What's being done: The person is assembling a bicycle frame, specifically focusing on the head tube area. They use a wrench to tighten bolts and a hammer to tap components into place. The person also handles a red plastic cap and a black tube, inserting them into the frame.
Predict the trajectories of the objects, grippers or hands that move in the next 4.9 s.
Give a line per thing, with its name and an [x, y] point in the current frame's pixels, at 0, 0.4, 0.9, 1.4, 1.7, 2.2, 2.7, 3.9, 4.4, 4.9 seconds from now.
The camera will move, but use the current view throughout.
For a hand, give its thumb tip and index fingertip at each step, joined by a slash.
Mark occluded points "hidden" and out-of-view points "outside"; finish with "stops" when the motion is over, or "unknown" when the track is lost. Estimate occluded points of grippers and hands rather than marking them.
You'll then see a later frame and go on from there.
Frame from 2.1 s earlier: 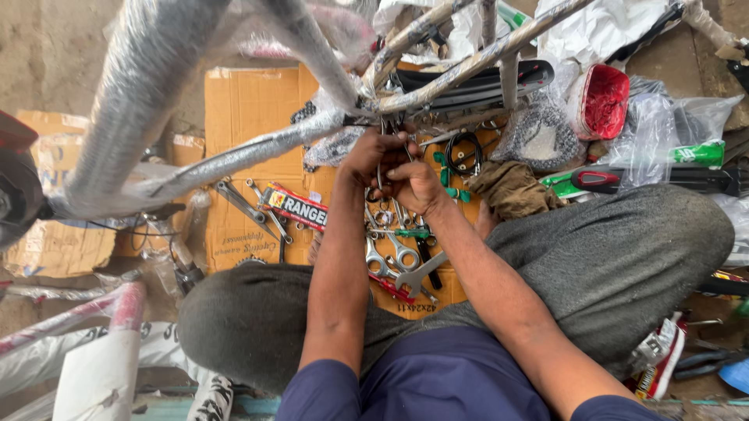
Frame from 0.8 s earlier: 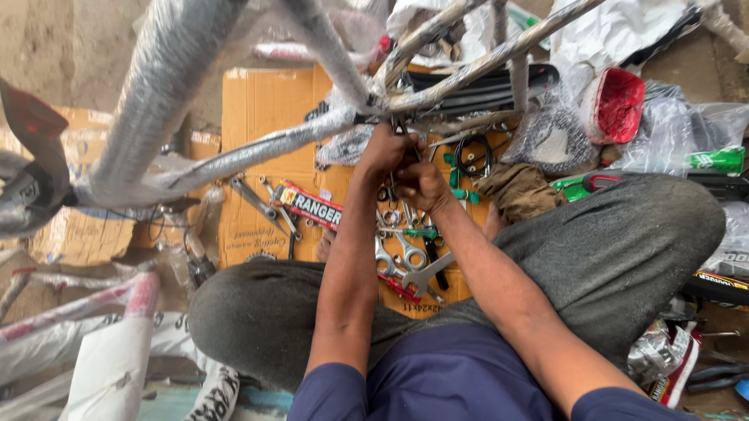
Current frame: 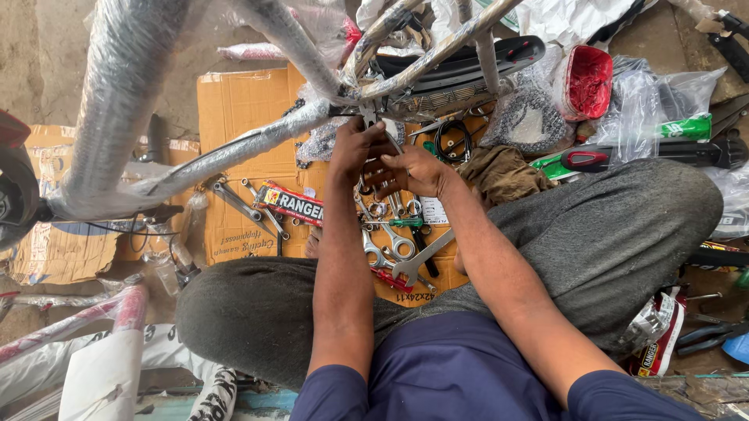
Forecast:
silver plastic-wrapped bicycle frame: [252, 143] [252, 143] [249, 148] [250, 156] [251, 160] [249, 159] [244, 139] outside outside outside
left hand: [382, 121]/[381, 125] [380, 135]/[379, 135] [356, 106]/[324, 95] [366, 99]/[330, 98] [361, 102]/[333, 105] [370, 101]/[335, 111] [271, 144]/[268, 140] outside outside outside
right hand: [383, 154]/[366, 156] [381, 175]/[365, 170] [456, 102]/[441, 113] [426, 95]/[429, 93] [431, 95]/[428, 89] [429, 94]/[426, 96] [381, 115]/[387, 108] outside outside outside

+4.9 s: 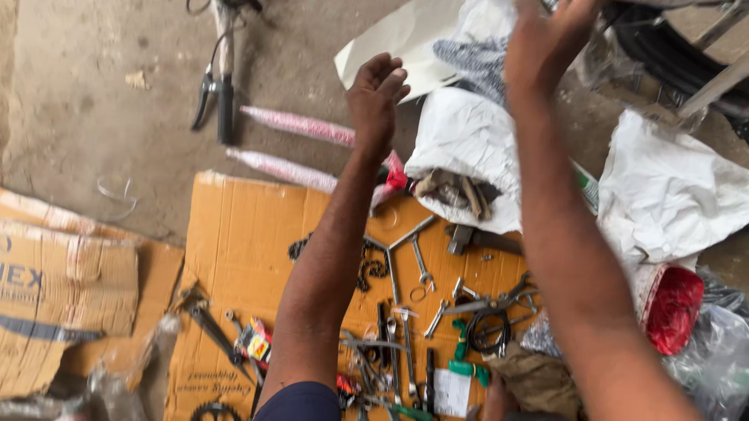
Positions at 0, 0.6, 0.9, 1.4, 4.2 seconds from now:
red wrapped bicycle frame: outside outside outside outside [285, 199]
left hand: [399, 75]/[391, 59] [187, 280]/[181, 272] outside outside [285, 253]/[326, 222]
right hand: [466, 22]/outside [188, 291]/[174, 278] outside/[78, 416] outside unknown

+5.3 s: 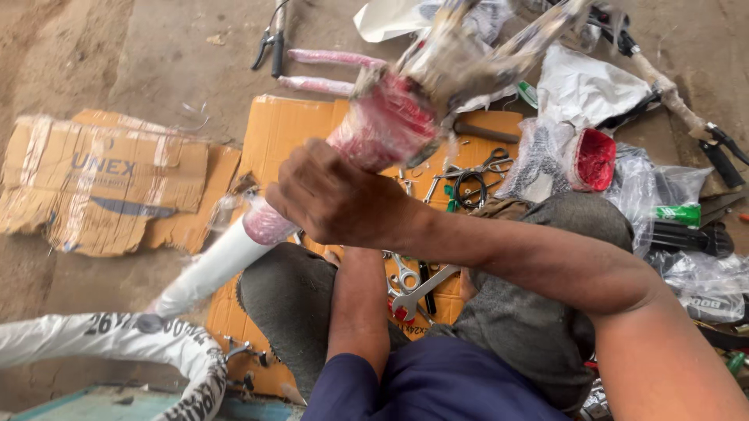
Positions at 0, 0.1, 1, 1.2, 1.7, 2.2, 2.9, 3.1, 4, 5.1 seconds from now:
red wrapped bicycle frame: [386, 123] [383, 123] [379, 155] [378, 161] [363, 139] [364, 148] [361, 138] [362, 138] [364, 139] [362, 129]
strip of clear plastic wrap: hidden hidden [384, 154] [384, 154] [380, 150] [337, 153] [256, 66] [228, 61] [302, 66] [318, 68]
left hand: [350, 138]/[375, 127] [356, 139]/[381, 130] [411, 192]/[397, 185] [417, 218]/[403, 209] [411, 198]/[391, 188] [335, 175]/[335, 177] [293, 87]/[312, 95] [350, 196]/[360, 200] [328, 81]/[336, 77] [342, 73]/[354, 86]
right hand: [285, 182]/[290, 176] [291, 186]/[296, 180] [343, 223]/[339, 218] [357, 226]/[356, 218] [420, 158]/[414, 149] [395, 147]/[395, 147] [392, 164]/[393, 167] [389, 196]/[388, 191] [374, 83]/[374, 77] [365, 72]/[367, 60]

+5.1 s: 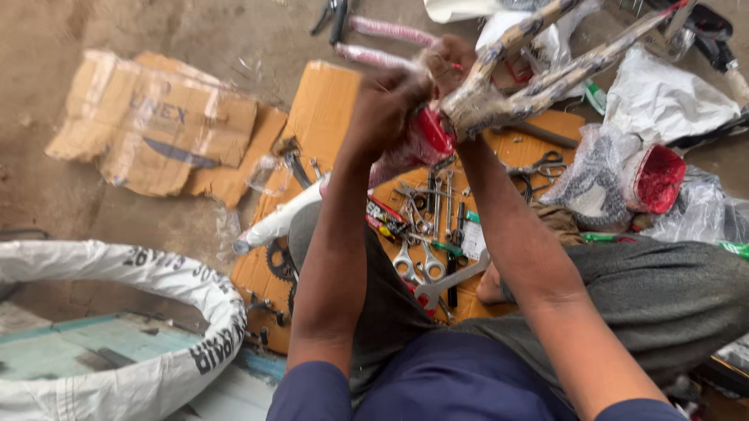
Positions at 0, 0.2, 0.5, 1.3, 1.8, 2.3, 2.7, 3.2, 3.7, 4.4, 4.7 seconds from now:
strip of clear plastic wrap: [421, 72] [384, 100] [431, 219] [491, 272] [485, 205] [541, 165] [549, 166] [494, 168] [499, 175] [504, 183] hidden
left hand: [424, 71]/[431, 85] [389, 126]/[401, 133] [446, 269]/[443, 265] [490, 286]/[495, 284] [482, 154]/[490, 138] [533, 191]/[532, 193] [542, 191]/[529, 161] [496, 154]/[503, 155] [561, 215]/[556, 172] [496, 152]/[505, 162] [561, 176]/[556, 154]
right hand: [437, 68]/[440, 56] [465, 123]/[468, 113] [457, 175]/[441, 173] [447, 222]/[425, 224] [495, 262]/[492, 246] [528, 188]/[521, 194] [554, 169]/[560, 162] [492, 198]/[493, 194] [602, 152]/[554, 136] [491, 193]/[485, 185] [484, 199]/[483, 177]

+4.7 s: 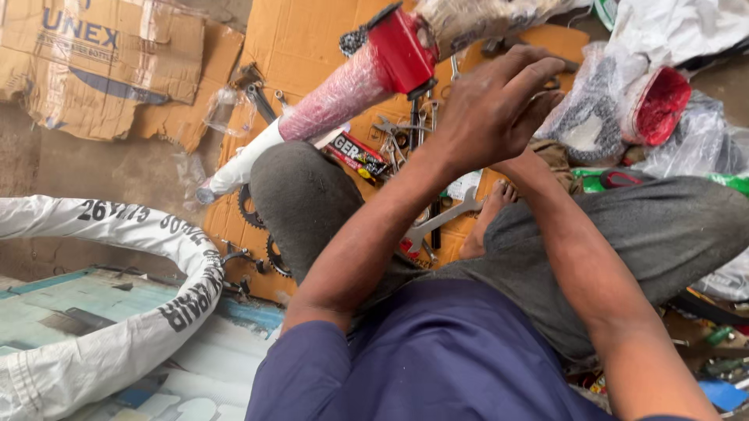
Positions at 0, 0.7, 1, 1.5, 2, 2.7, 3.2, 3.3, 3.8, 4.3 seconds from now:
red wrapped bicycle frame: [400, 53] [390, 73] [383, 65] [394, 66] [403, 59] [403, 71] [408, 90] [408, 81] [406, 90] [408, 78]
black bottom bracket cup: [421, 89] [407, 109] [413, 103] [416, 107] [429, 98] [423, 114] [431, 125] [428, 123] [422, 127] [427, 118]
black bottom bracket cup with lockring: [383, 16] [386, 24] [387, 26] [389, 30] [392, 24] [393, 35] hidden hidden hidden [389, 44]
left hand: [553, 99]/[548, 71] [398, 4]/[372, 45] [385, 12]/[390, 22] [377, 36]/[399, 13] [382, 17]/[403, 7] [392, 32]/[410, 9] [405, 40]/[412, 30] [401, 45]/[412, 29] [396, 47]/[404, 32] [382, 48]/[396, 26]
right hand: [468, 134]/[467, 108] [451, 85]/[410, 98] [432, 101]/[436, 92] [447, 97]/[409, 117] [443, 101]/[427, 112] [442, 93]/[430, 118] [423, 121]/[422, 116] [444, 108]/[412, 116] [445, 107]/[410, 120] [433, 109]/[418, 115]

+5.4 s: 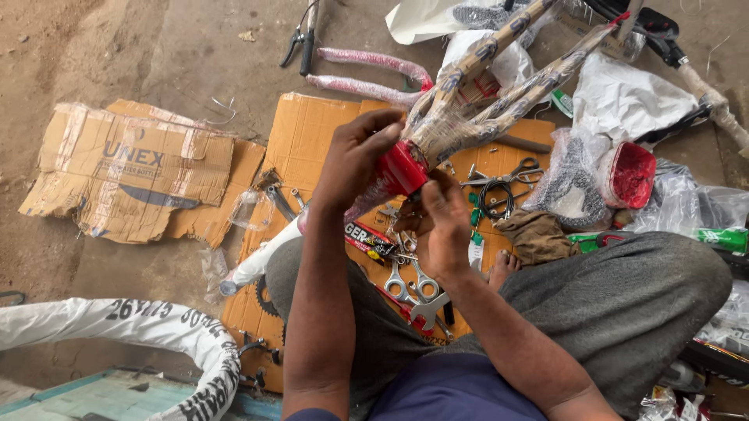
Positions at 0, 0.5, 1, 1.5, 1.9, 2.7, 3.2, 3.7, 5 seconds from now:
black bottom bracket cup: [420, 193] [418, 189] [415, 188] [420, 194] [419, 195] [426, 200] [422, 200] [422, 196] [432, 211]
left hand: [396, 131]/[401, 116] [382, 126]/[396, 122] [384, 128]/[383, 126] [387, 134]/[383, 130] [388, 132]/[381, 134] [387, 143]/[378, 142] [381, 145]/[375, 140] [382, 138]/[369, 138] [413, 124]/[389, 136]
right hand: [435, 185]/[422, 173] [432, 182]/[411, 181] [432, 184]/[411, 186] [442, 179]/[411, 186] [429, 192]/[423, 176] [419, 198]/[415, 184] [412, 197]/[413, 188] [409, 193]/[412, 189] [446, 186]/[423, 195]

